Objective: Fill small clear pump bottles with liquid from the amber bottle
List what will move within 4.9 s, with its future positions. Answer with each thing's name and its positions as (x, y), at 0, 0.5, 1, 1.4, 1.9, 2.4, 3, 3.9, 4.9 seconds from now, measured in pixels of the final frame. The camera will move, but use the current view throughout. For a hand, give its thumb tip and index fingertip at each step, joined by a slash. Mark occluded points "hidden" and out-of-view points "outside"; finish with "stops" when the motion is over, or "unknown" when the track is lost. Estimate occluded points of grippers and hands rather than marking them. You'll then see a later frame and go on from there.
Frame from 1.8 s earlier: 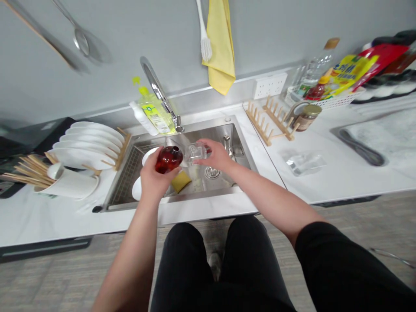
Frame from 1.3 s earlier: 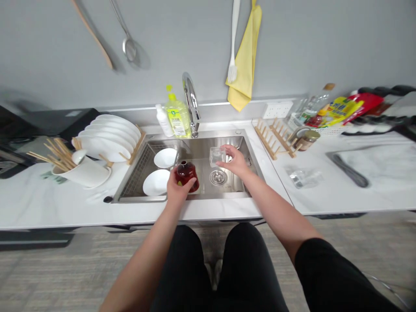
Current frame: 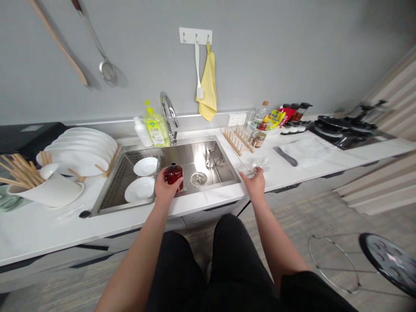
amber bottle: (174, 177) (168, 182) (180, 194) (180, 189) (188, 186) (192, 188) (201, 189) (210, 194) (172, 211)
white pump head with tube: (68, 214) (68, 214) (68, 214) (62, 217) (53, 221) (155, 185) (161, 181) (145, 184) (141, 199)
left hand: (182, 178)/(170, 168) (180, 180)/(165, 169) (174, 196)/(165, 181) (76, 213)/(64, 208) (80, 208)/(58, 215) (158, 188)/(155, 183) (169, 183)/(168, 177) (148, 187)/(140, 181) (143, 202)/(137, 195)
right hand: (241, 171)/(255, 168) (222, 192)/(222, 184) (186, 201)/(189, 182) (189, 201)/(189, 180) (189, 201)/(189, 180) (189, 203)/(188, 181) (190, 203)/(187, 182) (194, 211)/(197, 187) (198, 202)/(205, 184)

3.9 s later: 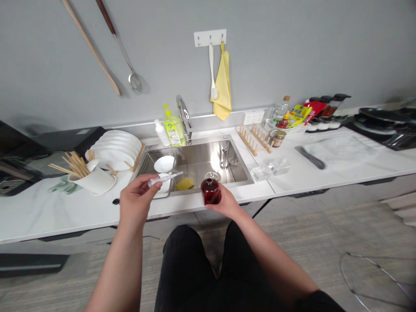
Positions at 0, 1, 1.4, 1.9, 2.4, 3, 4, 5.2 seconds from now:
amber bottle: (211, 192) (173, 200) stops
small clear bottle: (257, 174) (257, 174) (262, 175) (257, 175) (223, 195) (216, 208) (216, 211) (215, 216)
white pump head with tube: (161, 179) (156, 194) (168, 196) (177, 199) (199, 188) (210, 200) (209, 206) (211, 210)
left hand: (161, 182)/(156, 177) (158, 195)/(153, 189) (170, 199)/(165, 192) (181, 202)/(177, 192) (204, 190)/(204, 184) (207, 203)/(215, 202) (211, 212)/(222, 200) (215, 221)/(208, 192)
right hand: (204, 208)/(208, 186) (208, 199)/(215, 183) (254, 176)/(272, 170) (251, 177)/(265, 168) (221, 206)/(228, 183) (208, 217)/(215, 193) (211, 224)/(215, 198) (212, 233)/(217, 200)

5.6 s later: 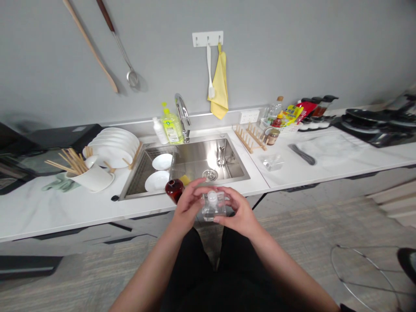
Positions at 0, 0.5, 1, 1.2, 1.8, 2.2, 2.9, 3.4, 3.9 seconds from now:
small clear bottle: (214, 207) (212, 203) (216, 204) (217, 206) (219, 201) (261, 170) (264, 163) (260, 165) (260, 165)
white pump head with tube: (212, 198) (210, 198) (210, 197) (213, 196) (215, 195) (262, 166) (265, 159) hidden hidden
left hand: (209, 201)/(205, 181) (214, 204)/(208, 183) (216, 202)/(208, 186) (211, 200)/(211, 183) (212, 203)/(210, 188) (203, 216)/(206, 212) (208, 221)/(212, 217) (161, 202)/(162, 200) (119, 198)/(110, 192)
right hand: (212, 220)/(217, 189) (211, 218)/(215, 189) (211, 218)/(216, 189) (213, 217)/(217, 188) (217, 211)/(222, 187) (253, 173)/(266, 168) (257, 166)/(271, 163) (255, 174)/(260, 171) (179, 208)/(185, 172)

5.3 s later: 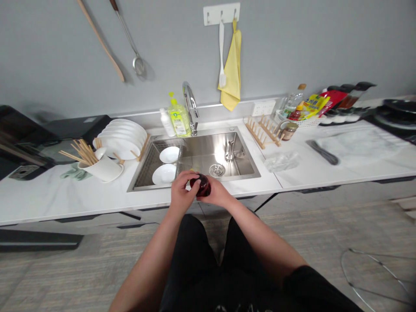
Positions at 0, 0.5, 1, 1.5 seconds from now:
left hand: (198, 179)/(199, 178) (200, 180)/(202, 178) (200, 181)/(195, 170) (198, 180)/(193, 169)

